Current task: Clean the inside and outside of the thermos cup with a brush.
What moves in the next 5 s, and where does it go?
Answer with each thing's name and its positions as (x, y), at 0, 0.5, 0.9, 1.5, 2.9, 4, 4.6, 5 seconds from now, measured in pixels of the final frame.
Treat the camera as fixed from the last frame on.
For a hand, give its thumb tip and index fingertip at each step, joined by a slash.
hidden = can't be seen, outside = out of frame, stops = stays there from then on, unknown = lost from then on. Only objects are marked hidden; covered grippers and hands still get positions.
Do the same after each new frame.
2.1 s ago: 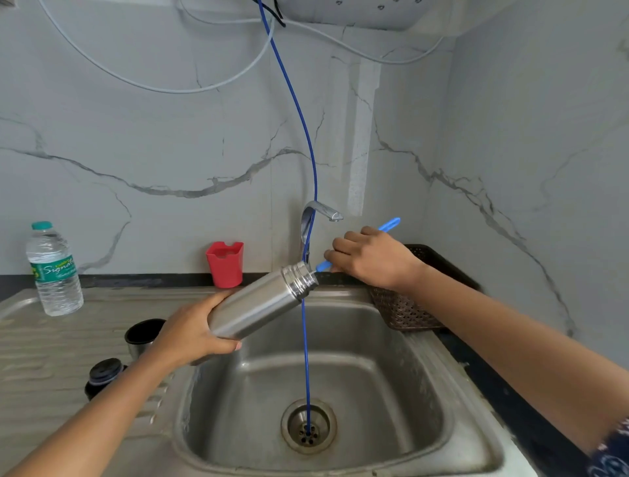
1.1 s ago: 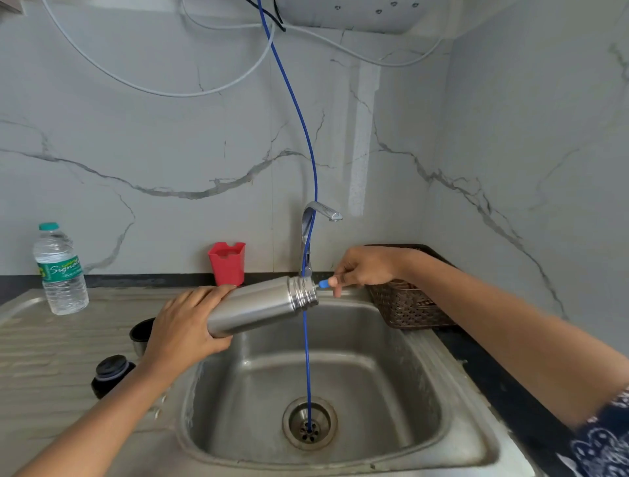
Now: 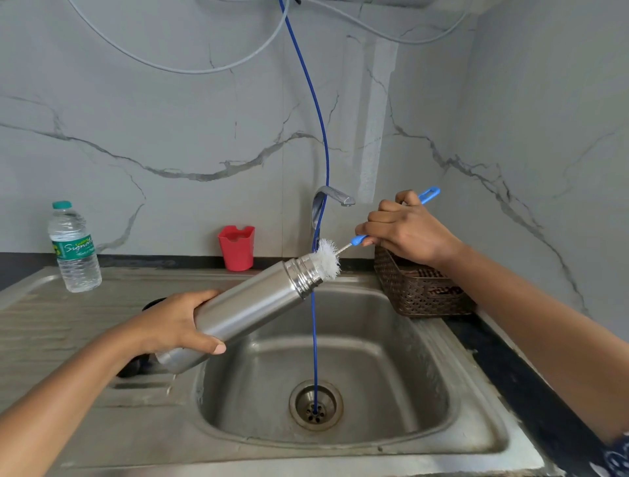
stainless steel thermos: (244, 309) (247, 319) (231, 316) (243, 309) (278, 303) (283, 300) (280, 306) (283, 309)
blue and white bottle brush: (334, 256) (317, 279) (346, 262) (314, 275) (336, 215) (329, 225) (315, 236) (348, 198)
left hand: (221, 356)/(237, 300) (230, 367)/(240, 315) (213, 358)/(223, 303) (230, 351)/(233, 290) (277, 350)/(268, 302) (285, 349)/(275, 306) (283, 356)/(272, 309) (285, 356)/(276, 313)
right hand: (362, 233)/(359, 230) (336, 271)/(338, 270) (369, 247)/(364, 246) (321, 267)/(322, 263) (344, 187)/(345, 187) (327, 207)/(334, 205) (311, 226)/(317, 223) (355, 174)/(363, 173)

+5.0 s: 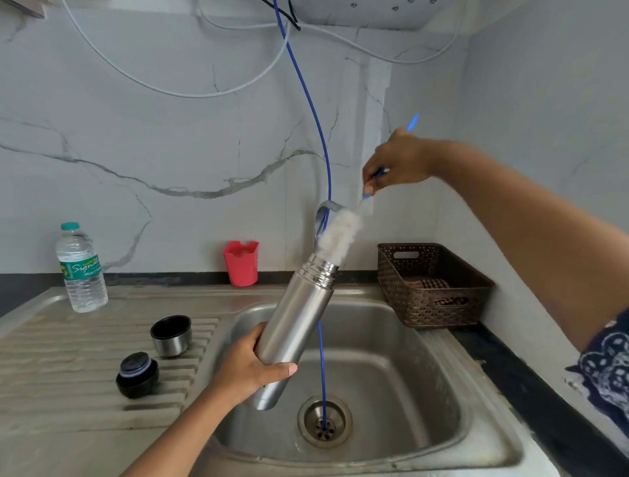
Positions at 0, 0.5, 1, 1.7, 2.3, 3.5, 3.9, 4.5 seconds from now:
stainless steel thermos: (292, 325) (289, 327) (284, 335) (286, 337) (289, 331) (276, 343) (280, 329) (276, 334)
blue and white bottle brush: (353, 213) (323, 259) (345, 217) (356, 220) (342, 235) (351, 202) (373, 215) (353, 230)
left hand: (296, 372)/(285, 329) (295, 375)/(282, 333) (288, 377)/(276, 335) (290, 381)/(277, 337) (292, 378)/(279, 335) (276, 395)/(277, 356) (277, 372)/(262, 323) (275, 376)/(260, 331)
right hand: (359, 190)/(366, 189) (322, 253)/(329, 249) (347, 193)/(357, 190) (360, 198)/(369, 195) (347, 212)/(358, 208) (358, 179)/(371, 181) (377, 192)/(410, 198) (355, 243)/(347, 219)

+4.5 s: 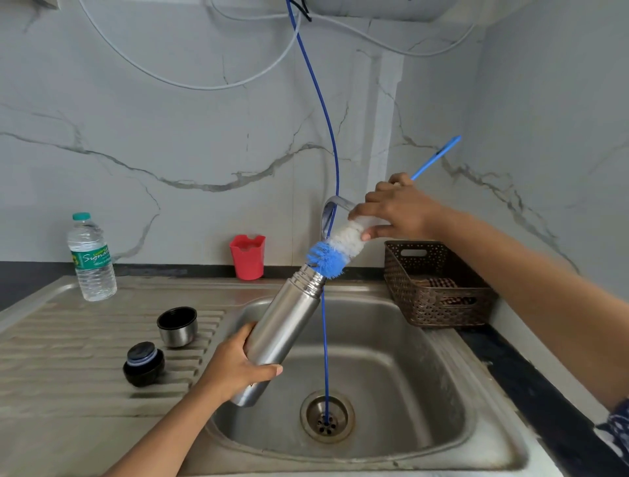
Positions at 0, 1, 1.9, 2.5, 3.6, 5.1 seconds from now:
stainless steel thermos: (280, 329) (284, 320) (235, 300) (189, 290) (224, 308) (269, 331)
blue and white bottle brush: (360, 226) (427, 191) (341, 238) (272, 227) (332, 234) (381, 281)
left hand: (278, 370)/(264, 325) (291, 361)/(273, 320) (246, 326)/(243, 314) (199, 302)/(211, 303) (235, 329)/(233, 318) (272, 363)/(261, 317)
right hand: (362, 240)/(354, 215) (398, 180)/(417, 192) (339, 238)/(339, 223) (290, 229)/(285, 226) (332, 234)/(330, 227) (378, 291)/(369, 268)

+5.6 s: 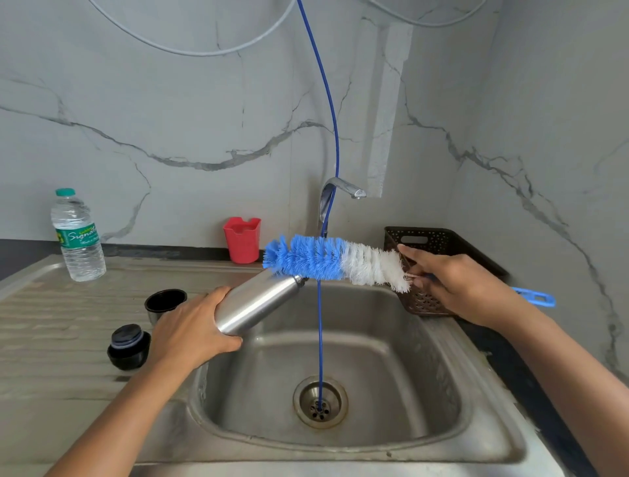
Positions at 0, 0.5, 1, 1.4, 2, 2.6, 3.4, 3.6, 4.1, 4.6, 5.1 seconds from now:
stainless steel thermos: (248, 305) (245, 298) (244, 297) (244, 298) (238, 292) (236, 279) (239, 293) (239, 291) (229, 292) (233, 301) (242, 309)
blue and white bottle brush: (399, 271) (397, 269) (391, 275) (390, 275) (393, 271) (376, 270) (392, 278) (390, 276) (394, 271) (384, 271) (374, 266)
left hand: (243, 336)/(233, 282) (236, 333)/(225, 280) (236, 334)/(224, 281) (247, 331)/(229, 290) (245, 324)/(237, 298) (239, 317)/(211, 271) (247, 333)/(236, 297) (236, 347)/(238, 304) (216, 334)/(237, 317) (218, 341)/(250, 321) (224, 349)/(254, 345)
right hand: (414, 278)/(397, 242) (409, 279)/(423, 285) (406, 285)/(417, 292) (394, 279)/(415, 296) (409, 281)/(414, 292) (380, 273)/(399, 291) (392, 279)/(389, 292) (388, 280)/(381, 289) (392, 273)/(384, 283) (384, 275)/(377, 283) (373, 272)/(378, 290)

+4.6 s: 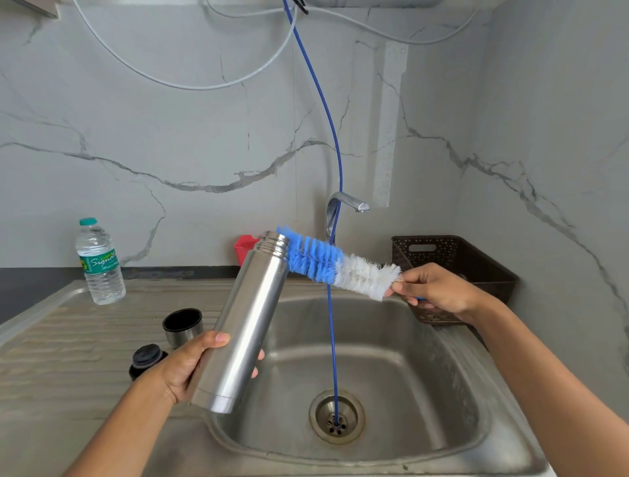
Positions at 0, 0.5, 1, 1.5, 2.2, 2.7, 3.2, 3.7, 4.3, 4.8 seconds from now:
stainless steel thermos: (245, 319) (254, 326) (269, 319) (255, 306) (239, 305) (161, 275) (134, 275) (149, 277) (198, 288) (253, 288)
blue and white bottle brush: (390, 282) (380, 277) (384, 261) (390, 257) (369, 271) (326, 220) (278, 221) (279, 221) (326, 217) (396, 293)
left hand: (231, 358)/(262, 337) (237, 366)/(267, 360) (274, 355)/(256, 312) (238, 360)/(228, 302) (227, 347)/(212, 291) (189, 302)/(152, 278) (153, 286)/(144, 281) (169, 285)/(163, 282) (206, 290)/(217, 292) (240, 278)/(265, 284)
right hand: (391, 285)/(384, 295) (379, 283)/(385, 301) (406, 269)/(395, 265) (411, 260)/(402, 262) (401, 286)/(373, 273) (350, 231)/(343, 225) (298, 215)/(298, 216) (297, 211)/(297, 215) (341, 223)/(337, 222) (431, 324)/(401, 290)

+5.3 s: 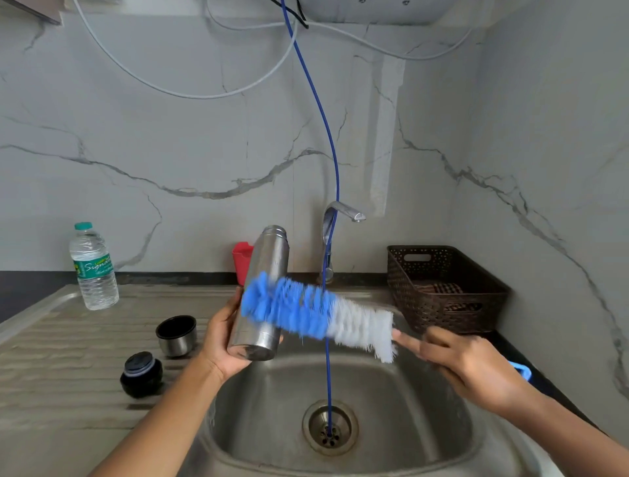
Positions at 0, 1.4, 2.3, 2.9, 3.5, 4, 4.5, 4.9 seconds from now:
stainless steel thermos: (261, 293) (256, 307) (244, 310) (244, 310) (241, 306) (243, 312) (246, 308) (239, 307)
blue and white bottle brush: (387, 333) (373, 301) (338, 242) (349, 246) (347, 258) (343, 231) (343, 214) (351, 263)
left hand: (248, 291)/(274, 299) (244, 292)/(276, 293) (232, 297)/(266, 293) (236, 301)/(271, 299) (234, 292)/(271, 288) (228, 294)/(267, 293) (231, 297)/(266, 294) (224, 295)/(270, 292)
right hand: (433, 357)/(393, 325) (410, 314)/(376, 294) (372, 238)/(349, 242) (381, 246)/(354, 242) (377, 254)/(350, 253) (371, 229)/(347, 227) (370, 211)/(349, 205) (376, 257)/(351, 255)

